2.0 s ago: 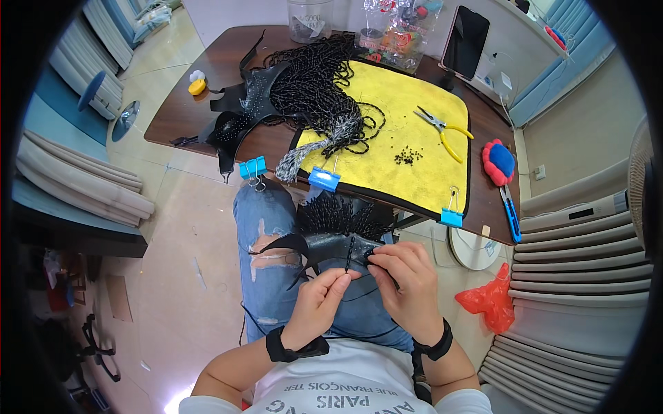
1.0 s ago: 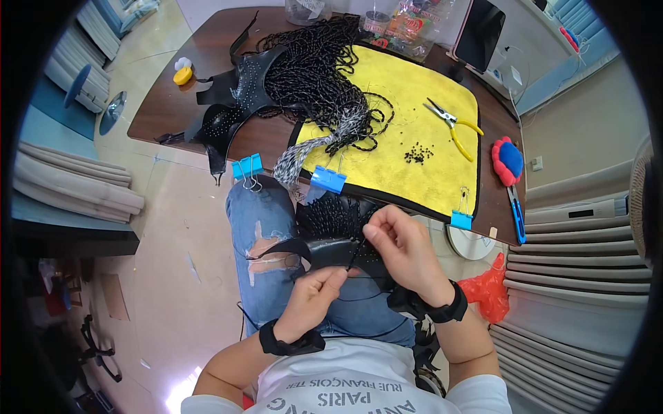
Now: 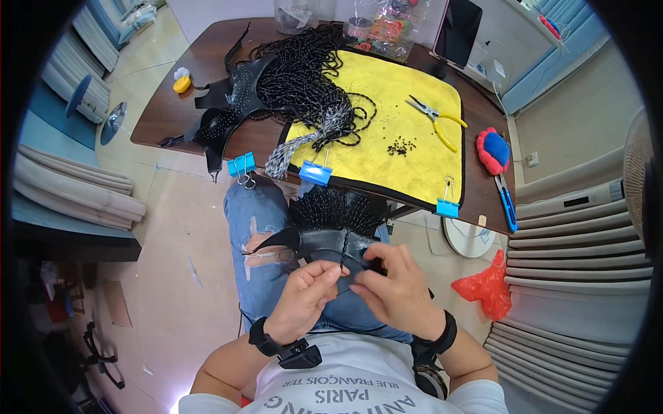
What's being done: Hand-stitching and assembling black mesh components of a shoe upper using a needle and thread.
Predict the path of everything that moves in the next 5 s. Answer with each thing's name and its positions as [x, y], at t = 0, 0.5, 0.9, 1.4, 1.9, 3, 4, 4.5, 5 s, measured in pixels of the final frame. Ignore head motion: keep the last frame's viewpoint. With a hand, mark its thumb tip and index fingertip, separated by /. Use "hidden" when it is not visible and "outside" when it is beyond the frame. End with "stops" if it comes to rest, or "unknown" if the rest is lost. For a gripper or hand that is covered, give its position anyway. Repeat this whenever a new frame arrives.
needle with black thread: [360, 266] [386, 247] [360, 223] [452, 212] [476, 187] [432, 109] [353, 233] stops
left hand: [335, 269]/[346, 273] [325, 266]/[339, 270] [324, 269]/[337, 276] [321, 269]/[332, 268] [338, 271]/[346, 266] [336, 245]/[340, 246] [344, 246]/[346, 251] stops
right hand: [364, 289]/[366, 272] [398, 265]/[397, 253] [377, 242]/[365, 227] [462, 227]/[459, 208] [490, 209]/[484, 184] [455, 116]/[440, 101] [368, 238]/[380, 232] stops

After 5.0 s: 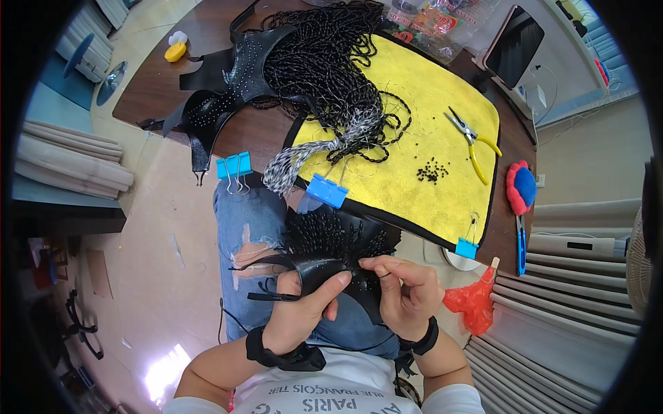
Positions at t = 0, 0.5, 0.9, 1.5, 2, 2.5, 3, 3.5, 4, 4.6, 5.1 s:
black beaded shoe upper: [337, 261] [336, 260] [329, 261] [321, 259] [343, 263] [335, 261] [339, 262] [339, 265] [340, 259] stops
needle with black thread: [358, 263] [357, 267] [365, 264] [347, 259] [343, 273] [340, 285] [337, 295] [376, 330] [437, 337] [466, 333] [430, 335]
left hand: [345, 275]/[345, 280] [346, 280]/[344, 279] [344, 274]/[342, 285] [342, 273]/[339, 281] [334, 265]/[337, 277] [321, 266]/[328, 280] [330, 271]/[334, 279] [331, 272]/[336, 282] [320, 296]/[328, 287] [319, 306]/[320, 286] [313, 312]/[317, 304]
right hand: [379, 269]/[390, 267] [372, 268]/[377, 270] [367, 261]/[374, 257] [349, 260]/[359, 257] [360, 368]/[348, 361] [338, 283]/[336, 273] [359, 307]/[356, 293] [381, 333]/[379, 330] [439, 333]/[438, 331] [485, 334]/[471, 331] [436, 332]/[428, 330]

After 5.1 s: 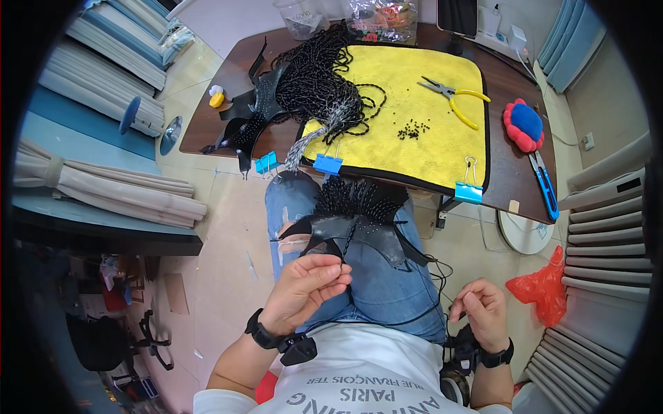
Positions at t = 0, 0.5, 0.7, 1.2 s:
needle with black thread: [461, 300] [461, 302] [468, 309] [471, 324]
left hand: [332, 268]/[337, 262] [330, 279]/[330, 271] [328, 258]/[329, 254] [334, 236]/[335, 231]
right hand: [467, 296]/[459, 296] [466, 297]/[460, 299] [473, 307]/[468, 309] [474, 321]/[470, 324]

